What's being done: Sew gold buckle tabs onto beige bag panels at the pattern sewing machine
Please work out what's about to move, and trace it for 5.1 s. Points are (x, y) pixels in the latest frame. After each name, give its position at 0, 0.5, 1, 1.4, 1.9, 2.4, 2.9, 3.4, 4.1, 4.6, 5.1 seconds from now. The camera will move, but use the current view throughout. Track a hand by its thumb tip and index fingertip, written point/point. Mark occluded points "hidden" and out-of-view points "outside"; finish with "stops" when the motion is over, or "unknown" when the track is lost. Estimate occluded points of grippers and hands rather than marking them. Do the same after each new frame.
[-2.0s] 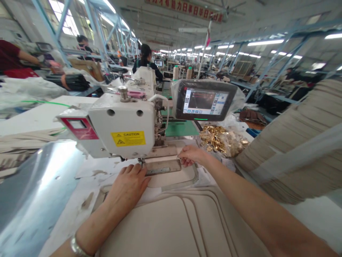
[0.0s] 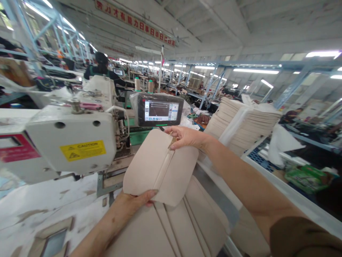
beige bag panel with buckle tab: (161, 168) (247, 218) (247, 218) (247, 218) (247, 218) (247, 218) (247, 218) hidden hidden hidden hidden
beige bag panel: (142, 236) (130, 255) outside (166, 229) (176, 184) (173, 193) (172, 193) (176, 174) (143, 169) (135, 173) (135, 174)
beige bag panel: hidden hidden hidden hidden (156, 255) (163, 224) (162, 214) (159, 222) (162, 224) (161, 228) (161, 228)
left hand: (157, 189)/(157, 186) (132, 214)/(135, 207) (141, 211)/(138, 215) (149, 236)/(153, 204) (148, 229)/(151, 223) (145, 201)/(145, 209) (135, 194)/(137, 197) (170, 241)/(172, 237) outside/(170, 225) (146, 219)/(127, 203) (141, 220)/(126, 203)
right hand: (170, 150)/(163, 135) (241, 175)/(233, 164) (156, 227)/(152, 211) (173, 190)/(174, 193) (185, 164)/(186, 168) (176, 182)/(181, 191) (182, 188)/(187, 204) (189, 171)/(186, 167) (153, 161)/(152, 159) (148, 166)/(146, 164) (149, 162)/(148, 159)

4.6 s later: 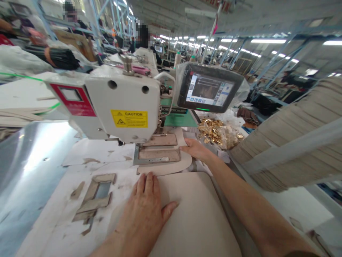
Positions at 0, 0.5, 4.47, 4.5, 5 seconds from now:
beige fabric tab: hidden hidden (146, 169) (150, 166) (170, 157)
left hand: (172, 201)/(156, 179) (168, 201)/(155, 178) (142, 169)/(144, 169) (148, 168)/(150, 169) (163, 163)/(165, 164)
right hand: (179, 150)/(176, 147) (180, 147)/(179, 143) (175, 160)/(175, 154) (174, 160)/(174, 154) (178, 159)/(170, 153)

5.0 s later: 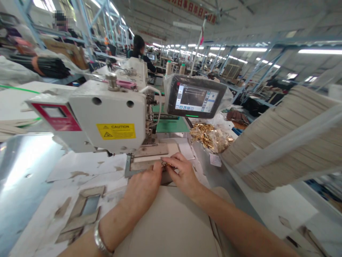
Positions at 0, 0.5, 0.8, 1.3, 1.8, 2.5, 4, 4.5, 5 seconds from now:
beige bag panel: (158, 160) (158, 160) (158, 160) (158, 160) (152, 169) (153, 171) (153, 176) (154, 175) (156, 171)
beige fabric tab: (161, 165) (162, 165) (163, 167) (150, 160) (153, 157) (155, 157) (160, 157) stops
gold buckle: (167, 165) (168, 167) (168, 164) (168, 158) (168, 156) (168, 153) (172, 155) stops
left hand: (155, 172)/(157, 172) (161, 168)/(163, 172) (157, 172)/(157, 174) (161, 171)/(165, 156) (158, 174)/(153, 158) (156, 171)/(152, 161) (158, 171)/(156, 160) stops
right hand: (169, 167)/(161, 161) (168, 171)/(163, 161) (172, 170)/(163, 166) (166, 161)/(171, 167) (159, 154)/(165, 157) (166, 156)/(171, 161) (167, 155)/(172, 153) (166, 155)/(173, 153) (169, 157)/(172, 157)

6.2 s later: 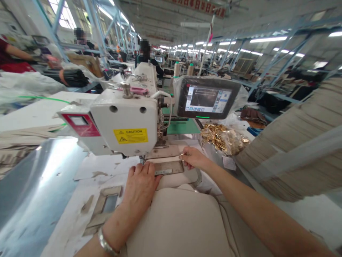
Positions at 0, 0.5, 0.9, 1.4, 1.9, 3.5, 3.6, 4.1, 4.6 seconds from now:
beige bag panel: (172, 172) (163, 174) (145, 176) (141, 173) (160, 171) outside outside outside hidden
beige bag panel: (179, 225) (179, 225) (179, 225) (179, 225) (179, 225) (202, 239) (203, 236) (234, 177) (189, 165)
beige fabric tab: (165, 160) (156, 161) (140, 163) (135, 160) (156, 158) hidden hidden hidden hidden
gold buckle: (181, 156) (173, 158) (157, 159) (154, 157) (171, 156) hidden hidden hidden hidden
left hand: (158, 175)/(153, 168) (148, 175)/(139, 171) (131, 176)/(120, 177) (127, 172)/(118, 172) (142, 176)/(141, 168) (186, 209)/(194, 214) (190, 211)/(195, 214) outside/(206, 254) (187, 230)/(187, 203)
right hand: (180, 158)/(183, 158) (172, 161)/(173, 161) (157, 162)/(159, 163) (153, 160)/(154, 160) (171, 157)/(172, 156) outside (340, 241)/(333, 217) (247, 167)/(244, 164) (197, 150)/(196, 150)

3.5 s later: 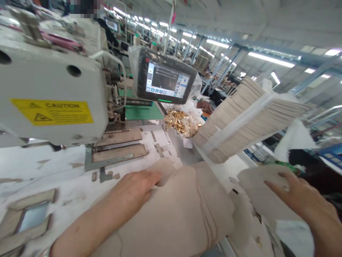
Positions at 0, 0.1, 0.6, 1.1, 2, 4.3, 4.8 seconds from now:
beige bag panel: (270, 196) (255, 218) (255, 218) hidden hidden hidden hidden
beige bag panel: (163, 207) (164, 204) (190, 152) (153, 149) (126, 158) stops
left hand: (149, 188)/(157, 191) (153, 188)/(158, 190) (162, 236)/(167, 217) (151, 206)/(151, 183) (137, 198)/(127, 176) unknown
right hand: (262, 177)/(270, 175) (242, 177)/(240, 165) (199, 143)/(198, 142) (161, 134)/(160, 134) (158, 174)/(149, 162) unknown

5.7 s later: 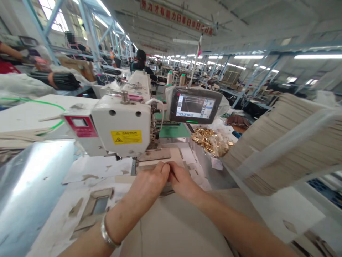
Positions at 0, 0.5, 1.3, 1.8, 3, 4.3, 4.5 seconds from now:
beige bag panel: (160, 161) (160, 161) (162, 170) stops
beige fabric tab: (131, 169) (140, 167) (159, 161) (160, 161) (162, 160) (152, 162) (159, 162)
gold buckle: (171, 169) (169, 167) (167, 158) (171, 155) (175, 153) (172, 159) (173, 159)
left hand: (156, 174)/(163, 173) (166, 163)/(169, 160) (162, 176)/(154, 160) (162, 177)/(155, 160) (163, 175)/(157, 162) (172, 174)/(172, 162) (162, 174)/(158, 165)
right hand: (168, 172)/(163, 169) (167, 167)/(168, 170) (162, 158)/(169, 160) (167, 159)/(173, 159) (170, 158)/(174, 158) stops

